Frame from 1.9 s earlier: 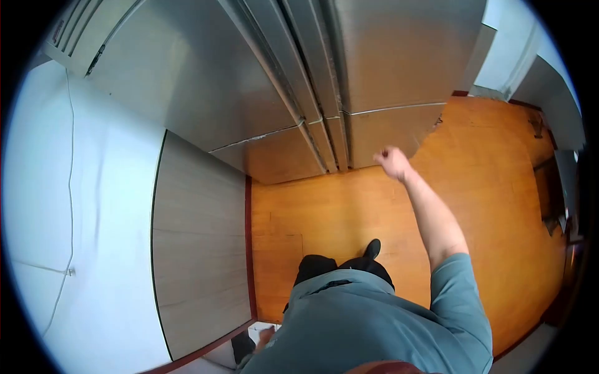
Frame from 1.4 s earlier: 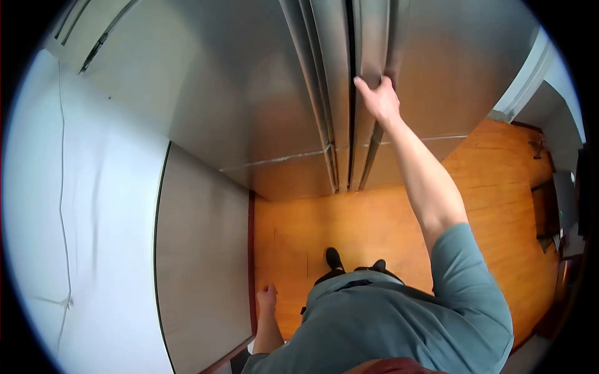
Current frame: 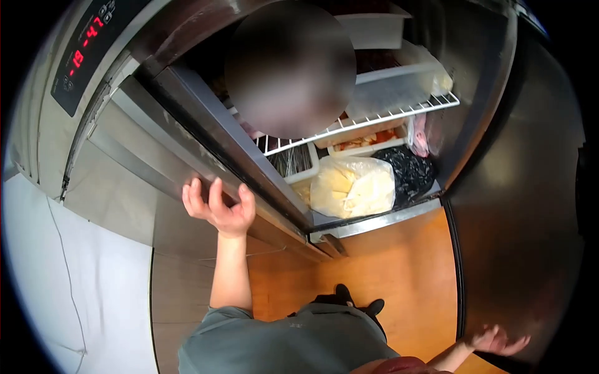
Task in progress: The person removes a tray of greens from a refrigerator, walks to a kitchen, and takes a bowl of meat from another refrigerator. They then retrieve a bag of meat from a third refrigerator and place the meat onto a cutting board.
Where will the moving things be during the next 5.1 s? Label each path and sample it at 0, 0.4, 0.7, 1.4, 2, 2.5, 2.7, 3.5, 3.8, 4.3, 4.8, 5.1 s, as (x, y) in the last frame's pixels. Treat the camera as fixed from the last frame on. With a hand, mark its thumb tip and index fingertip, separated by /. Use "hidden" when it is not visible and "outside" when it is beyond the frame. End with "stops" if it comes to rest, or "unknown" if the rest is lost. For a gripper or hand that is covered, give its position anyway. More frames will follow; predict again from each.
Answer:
upper steel refrigerator door: (515, 215) (509, 235) stops
upper steel refrigerator door: (178, 201) (178, 201) (178, 201) (178, 201) (178, 201) (178, 201) (178, 201) (190, 210) (164, 276) (131, 299) (130, 329) (130, 336)
left hand: (241, 185)/(217, 179) (234, 187)/(220, 187) (232, 185)/(216, 183) (232, 183)/(216, 180) (233, 184)/(216, 181) (234, 184)/(185, 190) (236, 188)/(185, 193) (235, 194)/(213, 199) (204, 313)/(184, 294) (195, 371)/(168, 344) outside outside
right hand: (504, 329)/(526, 337) (433, 180)/(452, 156) (392, 139)/(404, 118) (401, 69)/(410, 47) (398, 23)/(398, 5) (388, 26)/(390, 8) (421, 80)/(430, 58) (411, 317)/(415, 314) (414, 337)/(417, 336) (409, 316)/(410, 318) (375, 337)/(378, 338) (357, 336)/(362, 335)

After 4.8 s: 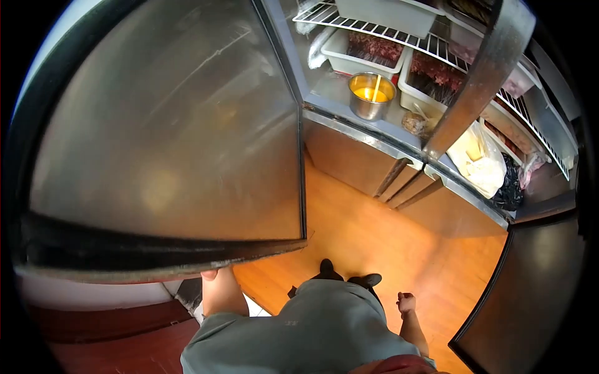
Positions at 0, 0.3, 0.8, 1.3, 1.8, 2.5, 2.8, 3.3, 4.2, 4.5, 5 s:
upper steel refrigerator door: (173, 136) (158, 146) (157, 134) (175, 132) (184, 130) (315, 84) (405, 95) (453, 76) (460, 58) (455, 82) (450, 87)
left hand: (202, 283)/(209, 230) (183, 276)/(188, 226) (185, 280)/(189, 227) (195, 276)/(205, 218) (203, 280)/(217, 220) (345, 268)/(350, 191) (447, 180)/(419, 137) (486, 102)/(469, 100) (490, 96)/(471, 86) (491, 93)/(467, 73) (486, 94)/(464, 84)
right hand: (400, 293)/(399, 296) (392, 282)/(393, 284) (396, 282)/(399, 284) (395, 284)/(399, 286) (396, 288)/(399, 290) (389, 294)/(391, 297) (412, 297)/(411, 299) (417, 303)/(414, 306) (488, 200)/(487, 202) (529, 161)/(534, 158) (524, 163)/(531, 158)

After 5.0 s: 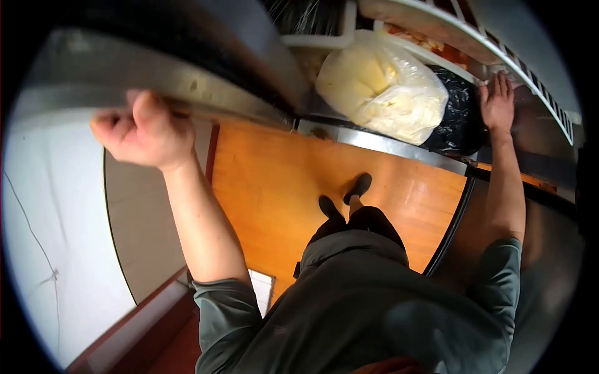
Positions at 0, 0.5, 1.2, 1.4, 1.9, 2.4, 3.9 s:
upper steel refrigerator door: (150, 93) (199, 130) (120, 97) (96, 93) (78, 118) (88, 107) (99, 105)
left hand: (146, 94)/(125, 105) (139, 90)/(148, 104) (152, 83)/(132, 106) (151, 89)/(135, 107) (142, 86)/(132, 114) (144, 99)/(138, 112) (141, 109)/(138, 117)
right hand: (483, 83)/(497, 74) (475, 81)/(493, 72) (352, 222)/(358, 208) (375, 239)/(382, 230) (517, 190)/(527, 186) unknown

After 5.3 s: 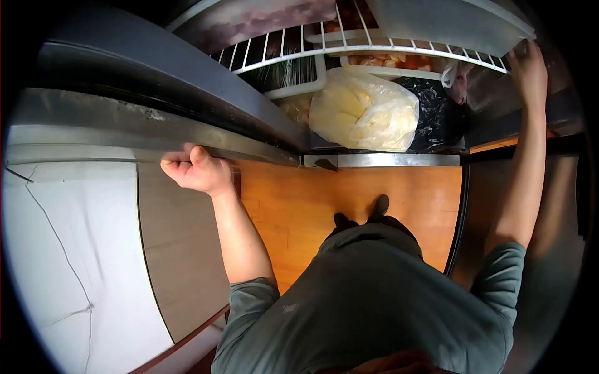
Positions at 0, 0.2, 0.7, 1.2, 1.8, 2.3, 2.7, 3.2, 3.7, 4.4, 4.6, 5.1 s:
upper steel refrigerator door: (164, 140) (164, 142) (164, 146) (165, 142) (163, 145) (157, 149) (156, 148) (157, 155) (153, 153) (151, 148) stops
right hand: (511, 43)/(519, 32) (499, 69)/(525, 65) (394, 138)/(402, 114) (400, 148)/(412, 119) (437, 136)/(445, 114) (434, 118)/(442, 97) (449, 99)/(468, 93) (457, 90)/(466, 91) (456, 87)/(465, 86) (461, 57)/(465, 52) (463, 57)/(463, 54) (452, 48)/(454, 47)

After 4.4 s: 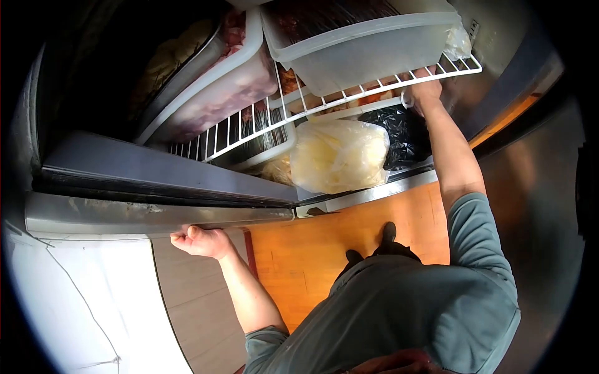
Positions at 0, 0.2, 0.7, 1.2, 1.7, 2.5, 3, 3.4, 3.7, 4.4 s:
upper steel refrigerator door: (533, 206) (533, 206) (533, 206) (533, 206) (533, 206) (533, 206) (533, 206) (533, 206) (533, 206) (511, 254)
upper steel refrigerator door: (159, 222) (160, 221) (157, 222) (157, 223) (160, 226) (157, 220) (159, 222) (163, 213) (221, 225) (221, 225)
small plastic bag of pink meat: (413, 95) (415, 99) (410, 95) (414, 101) (419, 105) (425, 100) (425, 101) (418, 90) stops
left hand: (188, 231)/(186, 225) (186, 230)/(187, 226) (190, 231)/(186, 226) (191, 234)/(185, 223) (190, 235)/(183, 223) (192, 232)/(187, 229) (192, 231)/(186, 229) (195, 227)/(188, 229) (271, 229)/(271, 228) (277, 228)/(284, 225)
right hand: (412, 72)/(416, 64) (414, 71)/(415, 67) (401, 67)/(404, 64) (416, 64)/(414, 69) (429, 71)/(422, 70) (422, 95)/(419, 97) (410, 129)/(432, 113) (399, 117)/(421, 99) (416, 248)/(423, 241) (451, 338)/(458, 332)

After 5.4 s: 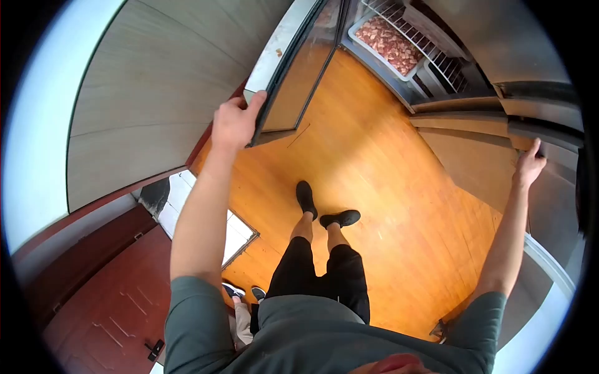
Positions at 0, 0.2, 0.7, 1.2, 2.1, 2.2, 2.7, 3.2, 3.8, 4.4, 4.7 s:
upper steel refrigerator door: (557, 196) (554, 186) (524, 168) stops
lower steel refrigerator door: (298, 70) (280, 72) (281, 83) (285, 79) (303, 74) (303, 73) (304, 79) (309, 79) (310, 81) (324, 78) (326, 79)
lower steel refrigerator door: (468, 159) (468, 159) (475, 160) (468, 170) (454, 235) (456, 238) (457, 243) (457, 246) (460, 243) (463, 231) (462, 219)
left hand: (263, 95)/(247, 114) (248, 88)/(233, 108) (237, 83)/(229, 99) (232, 83)/(224, 96) (228, 81)/(220, 94) (227, 82)/(218, 96) (235, 90)/(208, 86) (243, 93)/(217, 90) (248, 95)/(220, 93) (265, 98)/(254, 108) (268, 99)/(263, 115)
right hand: (536, 139)/(536, 148) (539, 130)/(541, 142) (495, 119)/(494, 121) (480, 167)/(481, 165) (461, 273)/(461, 270) (460, 280)/(461, 277) (458, 295)/(460, 292) (456, 299)/(459, 296) (457, 300)/(461, 298) (456, 282)/(474, 277) (489, 177)/(503, 172)

